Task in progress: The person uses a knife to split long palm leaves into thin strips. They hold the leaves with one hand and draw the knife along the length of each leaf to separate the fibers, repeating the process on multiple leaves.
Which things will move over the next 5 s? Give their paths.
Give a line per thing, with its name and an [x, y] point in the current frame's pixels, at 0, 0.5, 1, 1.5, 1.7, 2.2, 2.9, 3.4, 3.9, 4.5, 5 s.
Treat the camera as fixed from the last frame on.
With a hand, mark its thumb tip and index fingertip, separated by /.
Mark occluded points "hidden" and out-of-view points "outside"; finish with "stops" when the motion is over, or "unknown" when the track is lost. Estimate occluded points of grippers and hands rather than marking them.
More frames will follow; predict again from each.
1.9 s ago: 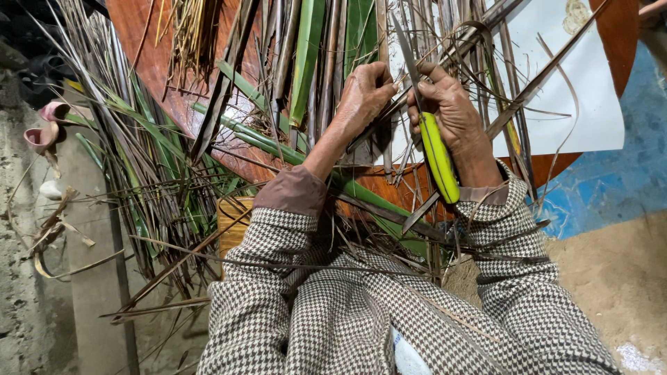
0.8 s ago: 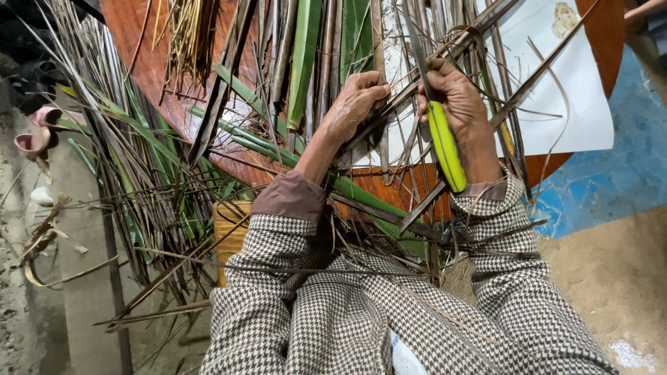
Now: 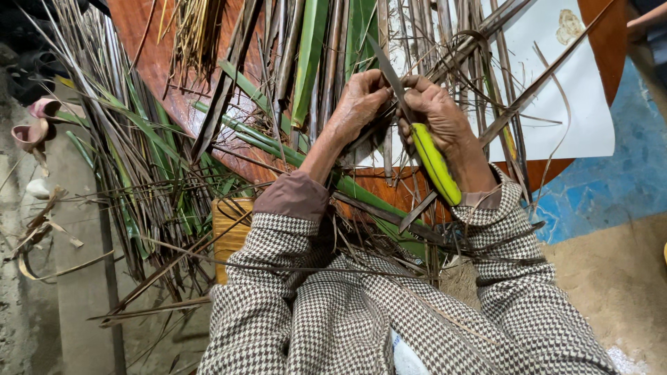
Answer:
knife with lime-green handle: [419, 128] [429, 112] [421, 123] [443, 99] [420, 127] [455, 93] [444, 99] [437, 104] [448, 107] [440, 116] [446, 112]
thin palm leaf rib strip: [394, 98] [397, 98] [395, 97] [397, 99] [394, 99] [397, 102] [396, 102] [397, 102] [367, 52] [368, 75] [368, 77]
left hand: [397, 85]/[396, 91] [394, 92]/[379, 97] [392, 91]/[385, 96] [391, 93]/[380, 98] [393, 88]/[394, 93] [391, 98]/[385, 104] [391, 94]/[381, 101] [387, 103]/[385, 104] [355, 16]/[348, 6] [362, 75]/[364, 72] [371, 76]/[373, 72]
right hand: [405, 94]/[399, 84] [420, 81]/[419, 69] [406, 91]/[404, 80] [444, 67]/[445, 59] [404, 93]/[399, 88] [460, 62]/[459, 51] [445, 67]/[444, 59] [435, 71]/[432, 62] [444, 71]/[431, 62] [432, 78]/[418, 62] [443, 72]/[430, 59]

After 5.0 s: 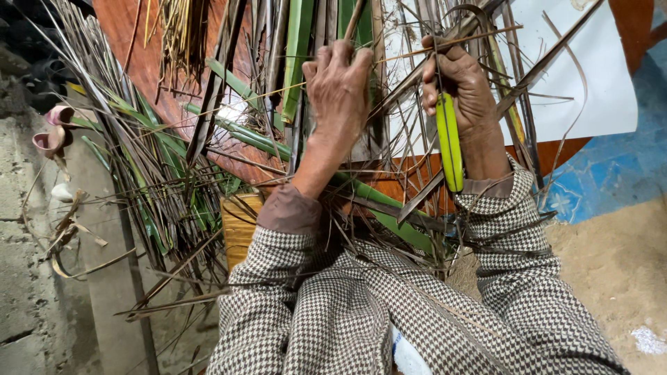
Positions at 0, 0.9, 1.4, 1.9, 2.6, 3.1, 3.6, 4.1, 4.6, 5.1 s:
knife with lime-green handle: [444, 98] [423, 114] [417, 116] [420, 107] [421, 101] [427, 104] [420, 111] [419, 111] [416, 108] [415, 115]
thin palm leaf rib strip: [360, 66] [368, 74] [367, 80] [371, 80] [375, 86] [376, 93] [370, 92] [370, 92] [365, 89] [363, 88]
left hand: [364, 65]/[365, 60] [368, 79]/[371, 66] [375, 82]/[374, 73] [366, 88]/[371, 82] [373, 83]/[375, 77] [374, 92]/[380, 84] [377, 78]/[377, 77] [380, 83]/[381, 75] [374, 84]/[375, 78] [394, 82]/[374, 75]
right hand: [437, 55]/[423, 42] [409, 80]/[405, 63] [400, 82]/[398, 68] [408, 75]/[407, 62] [413, 67]/[409, 57] [421, 71]/[420, 59] [406, 79]/[400, 64] [404, 82]/[397, 67] [401, 77]/[399, 67] [398, 85]/[393, 67]

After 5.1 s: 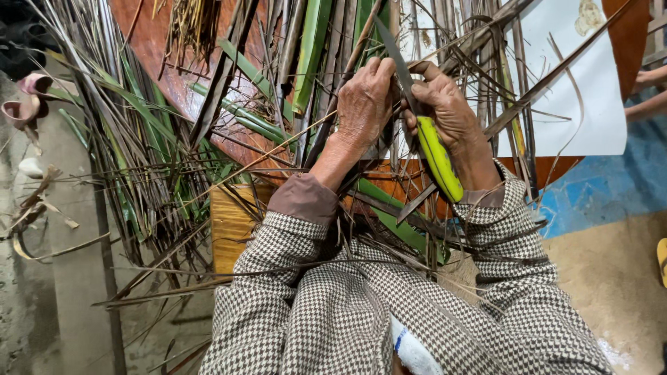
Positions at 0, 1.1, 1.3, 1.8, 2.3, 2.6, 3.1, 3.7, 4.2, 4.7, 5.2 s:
knife with lime-green handle: [424, 120] [428, 115] [428, 117] [428, 116] [440, 110] [458, 99] [457, 96] [465, 84] [425, 122] [458, 98] [427, 126]
left hand: [406, 84]/[388, 76] [387, 79]/[388, 83] [391, 80]/[390, 81] [397, 80]/[393, 79] [387, 86]/[390, 86] [387, 88]/[390, 89] [380, 97]/[386, 88] [384, 82]/[389, 89] [395, 89]/[385, 87] [377, 94]/[384, 86] [391, 92]/[389, 84]
right hand: [412, 88]/[406, 70] [419, 81]/[416, 66] [418, 84]/[415, 69] [416, 84]/[426, 80] [432, 76]/[430, 70] [462, 65]/[457, 56] [452, 65]/[451, 52] [475, 62]/[476, 55] [414, 87]/[405, 74] [455, 64]/[448, 54] [411, 91]/[405, 82]

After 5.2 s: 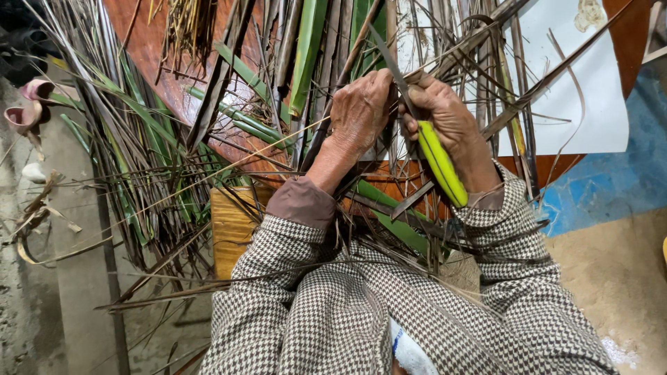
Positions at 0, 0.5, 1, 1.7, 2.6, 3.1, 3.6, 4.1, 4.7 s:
knife with lime-green handle: [425, 125] [438, 112] [465, 94] [439, 110] [455, 100] [447, 106] [439, 113] [445, 108] [462, 95]
left hand: [389, 92]/[386, 84] [383, 93]/[385, 89] [387, 81]/[377, 89] [378, 95]/[380, 93] [384, 86]/[377, 92] [373, 83]/[383, 89] stops
right hand: [408, 91]/[403, 82] [427, 78]/[427, 74] [457, 60]/[455, 52] [429, 77]/[424, 72] [447, 65]/[443, 59] [438, 71]/[432, 68] [422, 84]/[417, 72] [432, 76]/[429, 69] [456, 62]/[449, 53]

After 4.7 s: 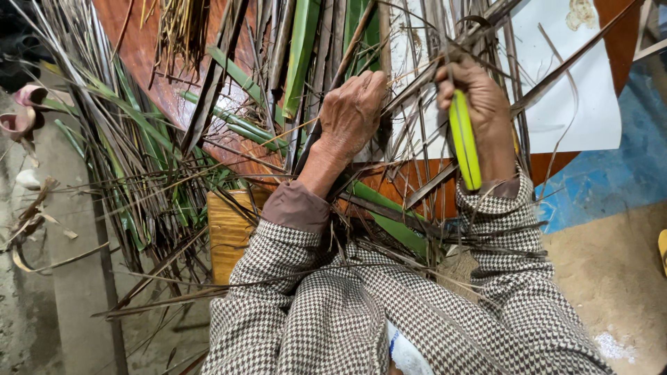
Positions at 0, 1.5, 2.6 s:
knife with lime-green handle: [457, 95] [421, 126] [431, 108]
right hand: [451, 62]/[443, 53] [407, 91]/[401, 80] [431, 73]/[434, 52]

